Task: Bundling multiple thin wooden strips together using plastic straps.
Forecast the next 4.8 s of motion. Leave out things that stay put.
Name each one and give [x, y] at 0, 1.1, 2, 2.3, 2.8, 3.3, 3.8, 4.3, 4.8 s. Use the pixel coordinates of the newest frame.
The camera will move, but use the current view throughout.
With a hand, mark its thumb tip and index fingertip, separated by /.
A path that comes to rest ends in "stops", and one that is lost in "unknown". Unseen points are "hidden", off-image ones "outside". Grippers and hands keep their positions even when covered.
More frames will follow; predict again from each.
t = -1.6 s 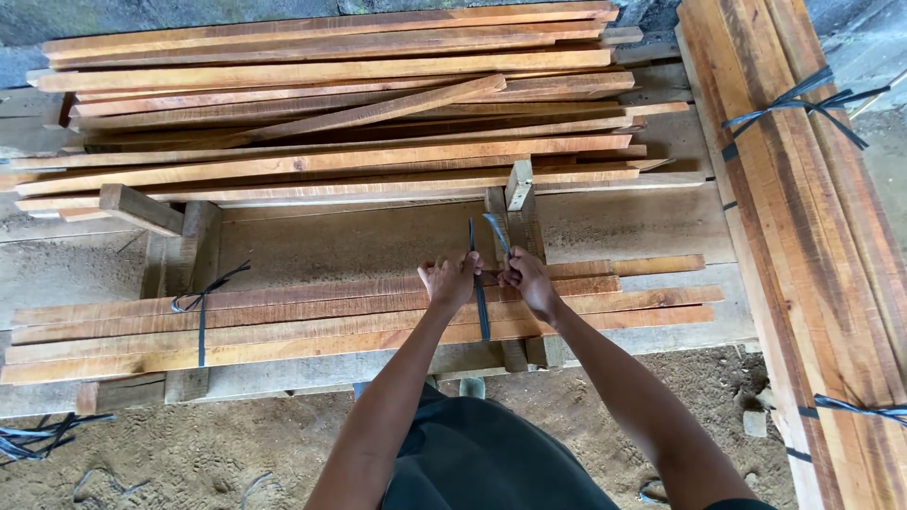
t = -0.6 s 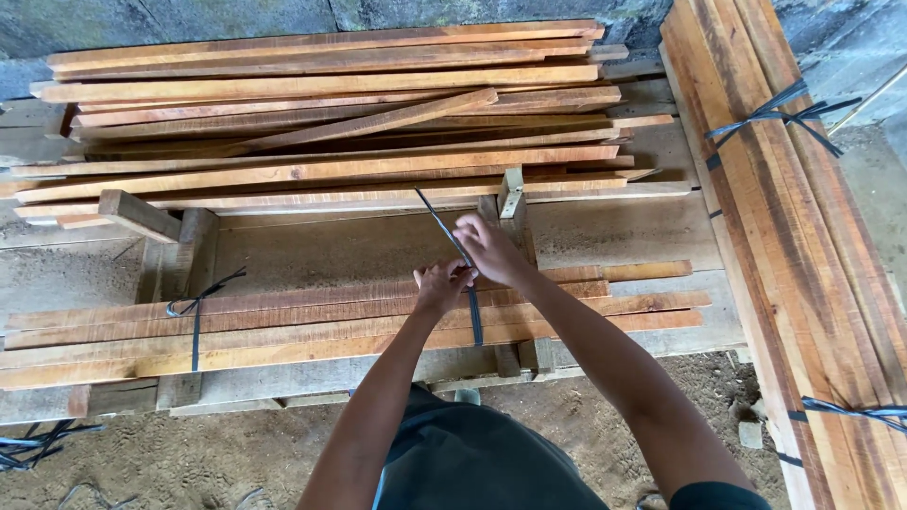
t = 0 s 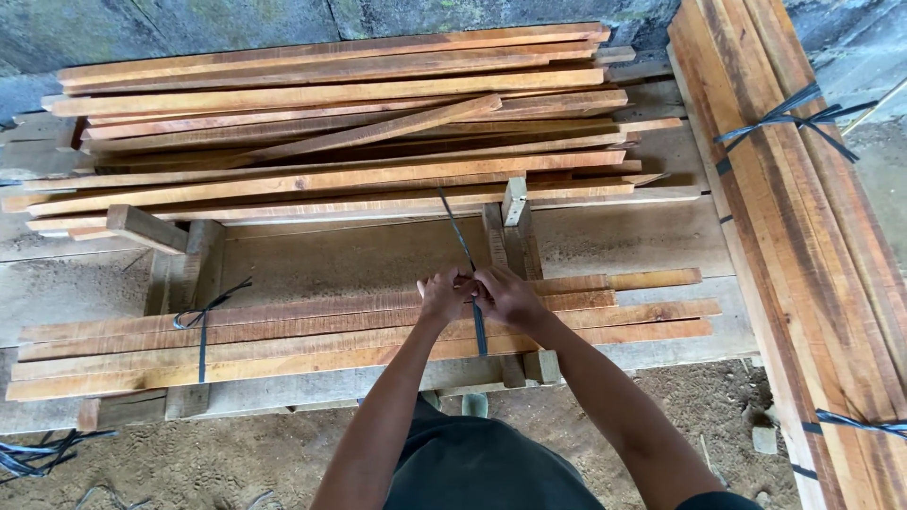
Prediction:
black plastic strap: [476, 300] [476, 300] [477, 296] [478, 300] [479, 304] [478, 298] [479, 299] [479, 302] [485, 345]
left hand: [485, 279]/[469, 275] [472, 293]/[451, 288] [471, 286]/[471, 278] [481, 283]/[469, 282] [471, 286]/[463, 290] [476, 290]/[465, 299] [473, 286]/[466, 299] [469, 290]/[463, 302] [452, 288]/[453, 279]
right hand: [479, 289]/[473, 280] [479, 287]/[482, 289] [471, 272]/[483, 282] [475, 273]/[477, 283] [476, 270]/[478, 268] [482, 258]/[483, 258] [474, 256]/[477, 250] [472, 255]/[476, 253] [466, 257]/[481, 266]

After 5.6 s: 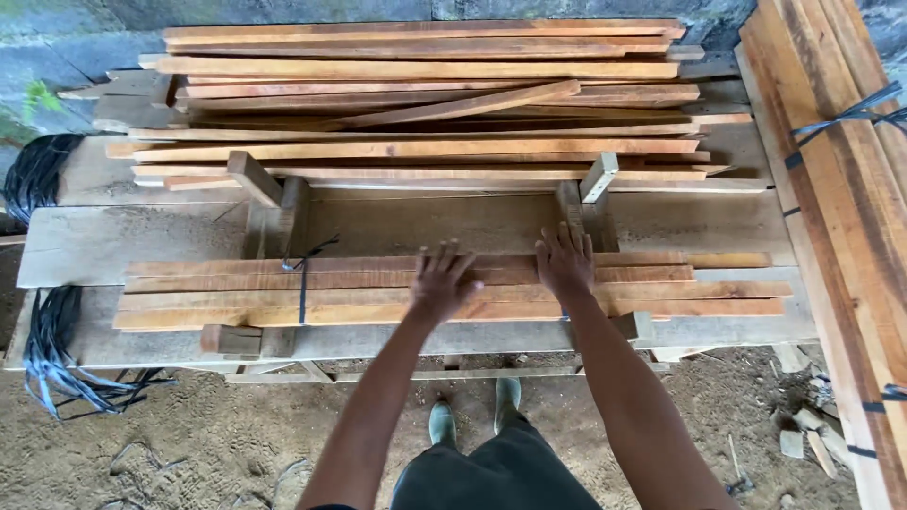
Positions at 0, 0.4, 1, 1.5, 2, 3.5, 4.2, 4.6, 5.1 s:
bundle of thin wooden strips: [456, 289] [427, 283] [419, 283] [427, 284] [424, 250] [426, 221] stops
black plastic strap: [564, 316] [554, 291] [538, 253] [543, 255] hidden [564, 213] stops
left hand: [479, 281]/[476, 249] [344, 281]/[330, 253] [350, 325]/[333, 257] [317, 312]/[338, 261] [302, 273]/[333, 230] [378, 240]/[348, 216] stops
right hand: [539, 241]/[545, 229] [509, 297]/[535, 252] [537, 314]/[534, 255] [546, 314]/[538, 259] [558, 263]/[551, 243] [471, 234]/[504, 214] stops

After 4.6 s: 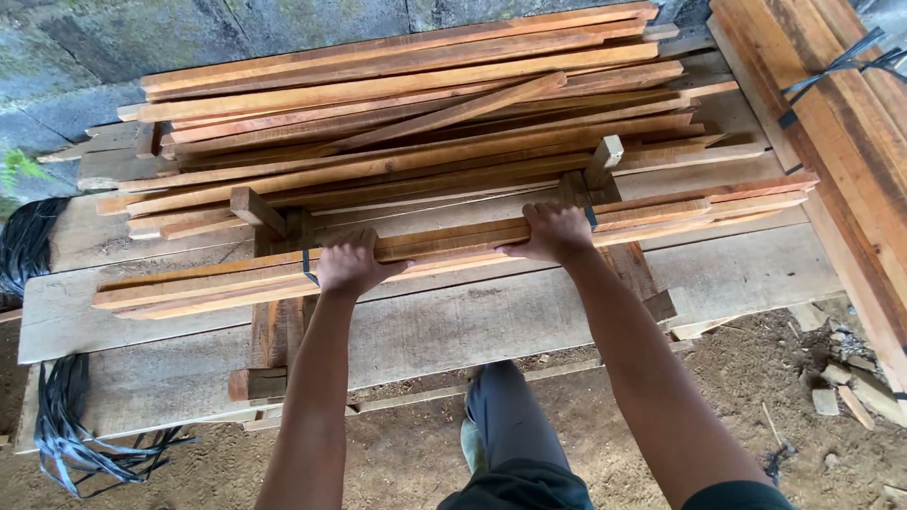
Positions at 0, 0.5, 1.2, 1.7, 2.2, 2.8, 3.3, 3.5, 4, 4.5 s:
black plastic strap: [590, 218] [592, 218] [594, 220] [585, 235] [576, 248] hidden hidden hidden [585, 227] hidden
left hand: [407, 269]/[370, 249] [406, 271]/[373, 250] [413, 270]/[388, 241] [526, 251]/[514, 222] [601, 239]/[574, 213] [601, 238]/[574, 213] [610, 237]/[583, 208] [615, 236]/[589, 204] [508, 257]/[488, 223] [421, 278]/[402, 244]
right hand: [505, 253]/[531, 221] [507, 251]/[534, 221] [507, 253]/[534, 219] [540, 245]/[535, 214] [673, 226]/[670, 201] [676, 230]/[663, 200] [676, 226]/[671, 200] [674, 224]/[673, 203] [666, 236]/[678, 203] [525, 260]/[541, 226]

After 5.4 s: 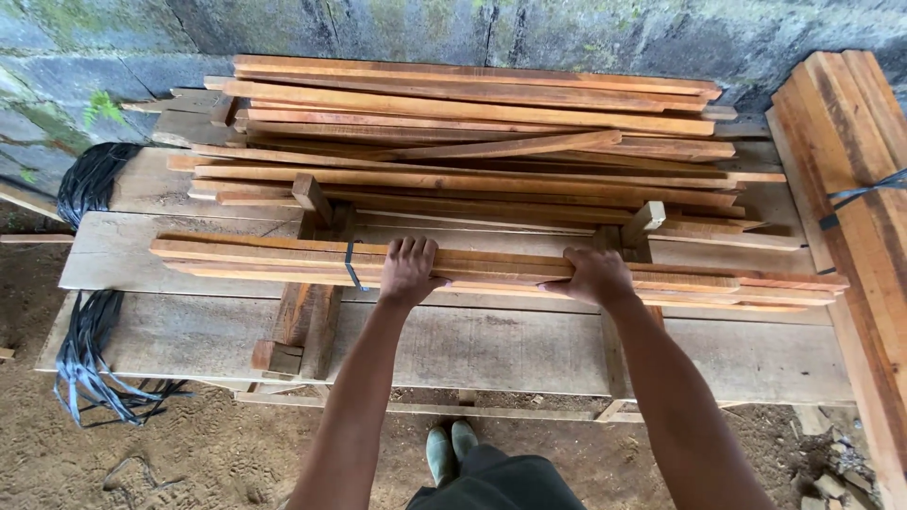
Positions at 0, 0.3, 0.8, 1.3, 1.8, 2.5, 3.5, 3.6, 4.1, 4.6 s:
bundle of thin wooden strips: [493, 272] [488, 270] [491, 271] [484, 268] [473, 273] [471, 272] [457, 263] [459, 264] [460, 262] [464, 272]
black plastic strap: hidden hidden hidden [598, 267] [580, 273] [571, 269] [549, 258] [549, 256] [551, 254] [558, 267]
left hand: [441, 286]/[432, 251] [440, 284]/[431, 250] [443, 284]/[434, 249] [294, 271]/[274, 233] [297, 276]/[275, 238] [294, 277]/[273, 239] [146, 230]/[180, 216] [147, 231]/[187, 221] [171, 229]/[191, 231] [167, 227]/[177, 226]
right hand: [544, 288]/[568, 264] [548, 289]/[571, 264] [545, 291]/[568, 265] [395, 278]/[418, 250] [397, 282]/[425, 257] [402, 283]/[428, 254] [261, 271]/[281, 233] stops

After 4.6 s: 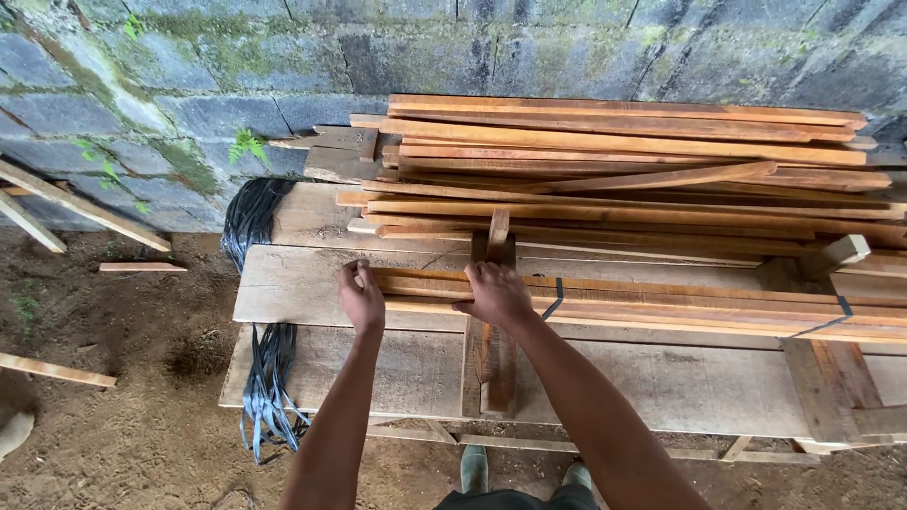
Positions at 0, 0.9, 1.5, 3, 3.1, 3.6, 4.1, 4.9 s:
bundle of thin wooden strips: [697, 310] [694, 309] [680, 307] [682, 311] [682, 313] [684, 327] [664, 302] [661, 306]
black plastic strap: [845, 309] [849, 308] [839, 306] [833, 313] [832, 314] [847, 328] [793, 309] [792, 312]
left hand: [363, 265]/[368, 263] [459, 269]/[447, 278] [601, 311]/[571, 286] [604, 324]/[578, 292] [606, 325]/[576, 293] [611, 344]/[581, 311] [593, 301]/[574, 271] [636, 315]/[630, 284]
right hand: [457, 309]/[473, 271] [512, 313]/[517, 283] [675, 321]/[679, 292] [701, 327]/[711, 304] [701, 328]/[710, 305] [704, 346]/[713, 318] [692, 306]/[705, 273] [672, 312]/[675, 277]

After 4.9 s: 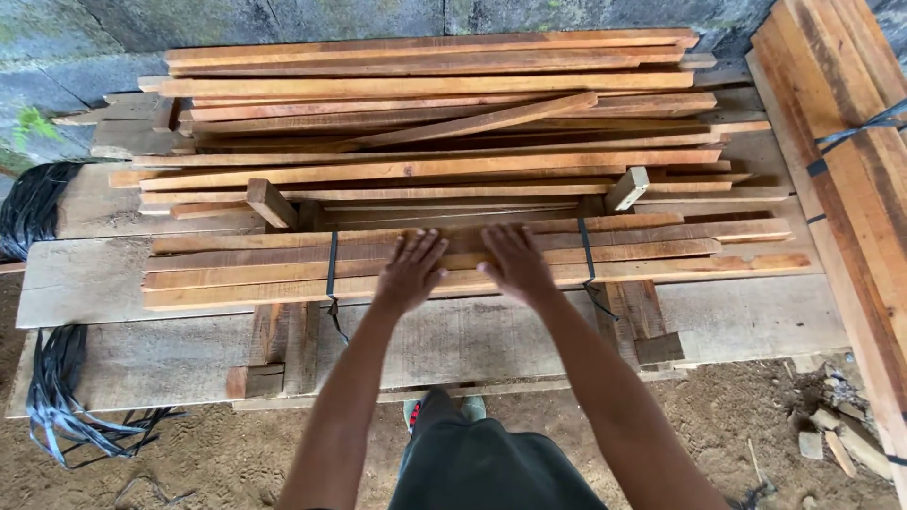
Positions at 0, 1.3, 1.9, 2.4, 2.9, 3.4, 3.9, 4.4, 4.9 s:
bundle of thin wooden strips: [471, 259] [470, 255] [470, 261] [470, 224] [480, 217] [477, 218] [476, 223] [478, 219] [470, 223]
black plastic strap: [587, 254] [583, 246] [589, 251] [619, 202] [605, 205] [606, 201] [614, 186] [615, 183] [602, 207]
left hand: [445, 271]/[444, 240] [374, 287]/[391, 242] [368, 287]/[391, 245] [351, 242]/[364, 223] [445, 246]/[442, 196] [406, 240]/[405, 198] [380, 245]/[377, 207] [383, 243]/[382, 205] [439, 242]/[434, 206]
right hand: [479, 264]/[481, 228] [549, 273]/[539, 228] [555, 284]/[540, 233] [564, 220]/[563, 216] [471, 242]/[471, 193] [508, 233]/[504, 195] [546, 233]/[541, 202] [544, 230]/[543, 199] [481, 237]/[487, 211]

